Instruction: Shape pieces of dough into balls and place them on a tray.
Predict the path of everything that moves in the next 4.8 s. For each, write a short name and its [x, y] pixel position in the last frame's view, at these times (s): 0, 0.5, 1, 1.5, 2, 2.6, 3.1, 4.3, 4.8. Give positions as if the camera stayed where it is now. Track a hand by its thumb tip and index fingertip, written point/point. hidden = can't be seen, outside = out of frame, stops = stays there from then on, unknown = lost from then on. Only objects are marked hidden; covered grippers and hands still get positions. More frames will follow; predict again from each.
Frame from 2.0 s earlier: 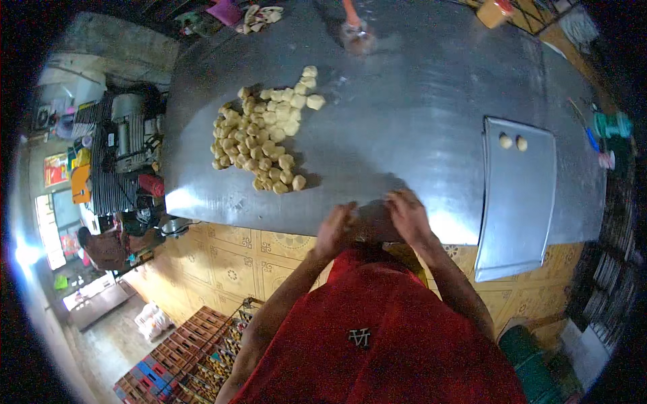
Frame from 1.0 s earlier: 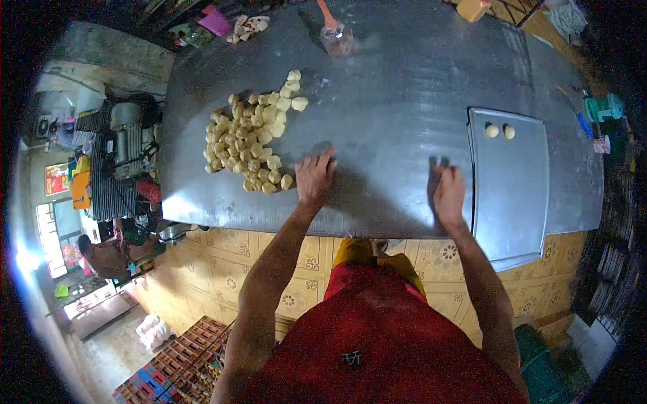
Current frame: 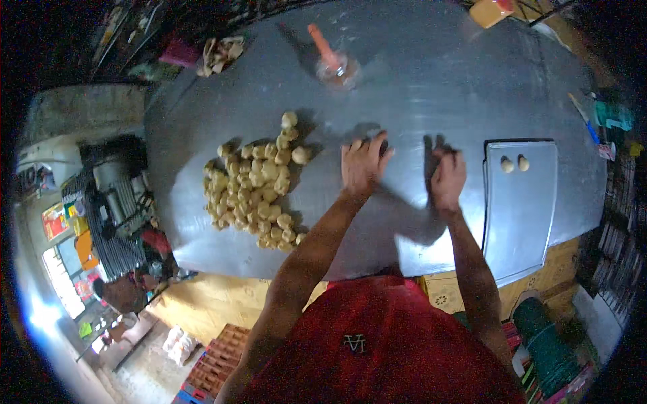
pale dough ball: hidden hidden [503, 164] [538, 163] stops
left hand: [388, 155]/[381, 137] [384, 146]/[380, 135] [494, 161]/[490, 148] [491, 197]/[492, 182] [294, 130]/[286, 114] [339, 256]/[337, 240] [350, 221]/[340, 205] [380, 175]/[376, 160] [393, 165]/[390, 149]
right hand: [442, 165]/[437, 153] [428, 167]/[429, 157] [524, 181]/[524, 172] [519, 194]/[523, 183] [439, 193]/[440, 174] [439, 248]/[439, 236] [441, 226]/[442, 221] [456, 184]/[456, 170] [455, 168]/[457, 149]

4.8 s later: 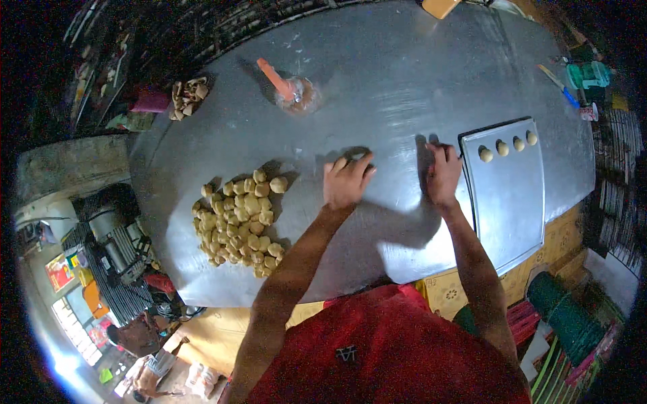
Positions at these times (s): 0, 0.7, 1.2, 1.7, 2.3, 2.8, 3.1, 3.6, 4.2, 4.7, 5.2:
left hand: [371, 178]/[365, 162] [359, 193]/[358, 183] [477, 181]/[470, 168] [382, 200]/[371, 185] [284, 188]/[270, 184] [326, 265]/[318, 249] [348, 243]/[336, 229] [343, 219]/[329, 205] [358, 175]/[344, 160] [365, 167]/[355, 150] [371, 164]/[364, 148]
right hand: [434, 168]/[432, 149] [420, 192]/[416, 180] [494, 181]/[492, 174] [455, 213]/[453, 195] [418, 200]/[420, 178] [438, 249]/[439, 241] [428, 224]/[424, 214] [437, 209]/[433, 197] [431, 175]/[428, 159] [420, 179]/[417, 166] [422, 165]/[427, 155]

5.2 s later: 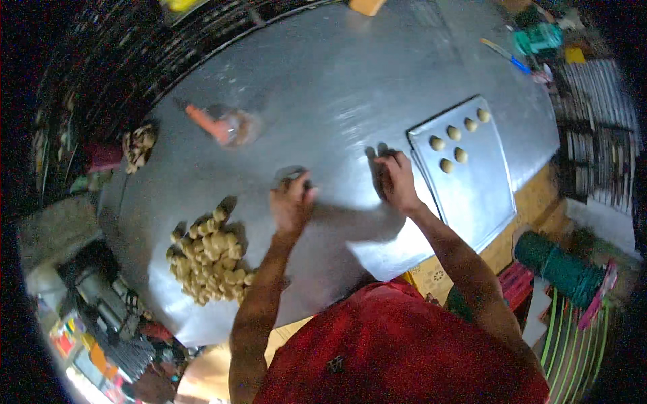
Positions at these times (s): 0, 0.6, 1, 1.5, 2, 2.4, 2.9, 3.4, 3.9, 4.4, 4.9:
pale dough ball: hidden [301, 202] [475, 143] stops
left hand: [323, 179]/[313, 164] [303, 198]/[297, 188] [475, 144]/[471, 130] [353, 243]/[344, 233] [243, 251]/[230, 248] [317, 262]/[311, 258] [310, 250]/[295, 239] [307, 242]/[289, 233] [309, 220]/[293, 207] [311, 191]/[293, 178] [317, 169]/[306, 155]
right hand: [374, 168]/[377, 158] [388, 193]/[388, 182] [480, 137]/[479, 126] [392, 213]/[385, 199] [379, 198]/[372, 180] [342, 247]/[333, 227] [402, 222]/[397, 210] [392, 206]/[385, 197] [383, 203]/[377, 200] [384, 175]/[378, 165] [372, 158]/[368, 145]

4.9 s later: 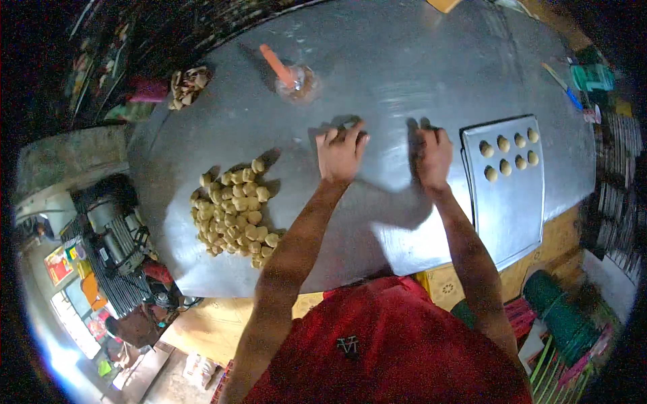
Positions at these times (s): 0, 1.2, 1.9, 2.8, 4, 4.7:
left hand: [366, 145]/[358, 128] [437, 231]/[433, 216] [311, 256]/[298, 249] [324, 231]/[314, 217] [342, 169]/[331, 154] [359, 163]/[350, 146]
right hand: [421, 148]/[420, 134] [476, 213]/[481, 197] [389, 217]/[386, 197] [424, 224]/[423, 213] [423, 177]/[420, 166] [414, 157]/[418, 150]

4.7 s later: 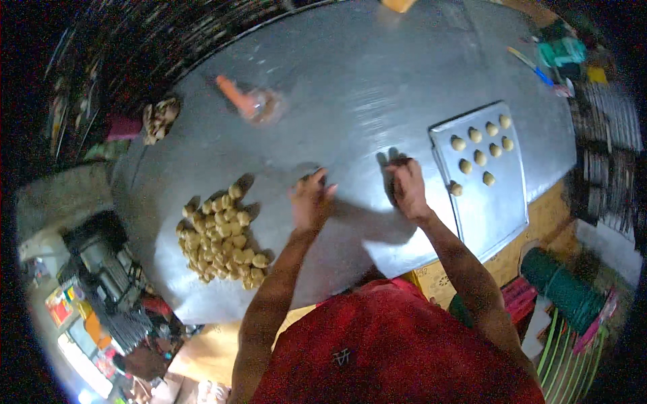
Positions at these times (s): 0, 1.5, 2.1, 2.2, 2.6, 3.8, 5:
left hand: [333, 175]/[322, 160] [438, 197]/[435, 186] [457, 195]/[461, 182] [456, 198]/[459, 183] [431, 229]/[425, 207] [321, 283]/[312, 275] [303, 229]/[290, 217]
right hand: [387, 162]/[390, 155] [520, 168]/[517, 162] [515, 166]/[515, 156] [514, 166]/[513, 156] [512, 171]/[513, 161] [343, 265]/[335, 255] [393, 203]/[386, 192]

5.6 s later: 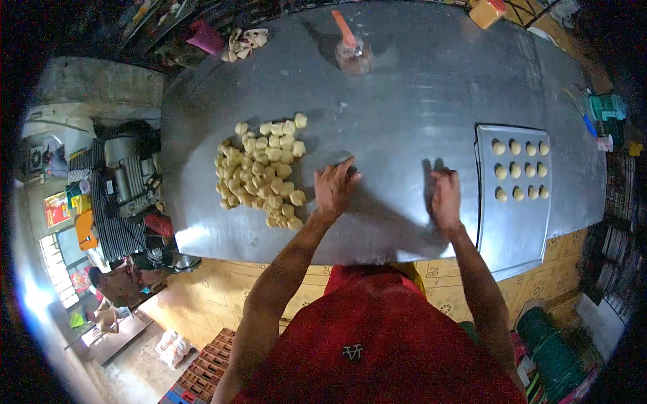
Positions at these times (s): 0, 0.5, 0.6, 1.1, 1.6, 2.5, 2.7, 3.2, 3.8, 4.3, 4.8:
pale dough ball: hidden hidden hidden hidden [469, 205] [500, 217] stops
pale dough ball: hidden hidden hidden hidden [495, 215] [515, 214] stops
pale dough ball: hidden hidden hidden hidden hidden [302, 194] [284, 201] [346, 229] hidden hidden hidden
left hand: [368, 163]/[359, 145] [378, 155]/[375, 138] [378, 156]/[374, 140] [372, 149]/[370, 140] [459, 206]/[458, 195] [308, 205]/[300, 193] [293, 195]/[283, 187] [345, 238]/[340, 222] [349, 212]/[344, 194] [355, 189]/[349, 171] [367, 169]/[359, 152]
right hand: [436, 173]/[432, 155] [436, 157]/[435, 144] [432, 156]/[431, 143] [421, 159]/[419, 147] [491, 217]/[493, 207] [415, 195]/[418, 176] [418, 195]/[422, 177] [372, 224]/[370, 209] [437, 205]/[434, 189] [445, 189]/[444, 171] [441, 171]/[440, 156]

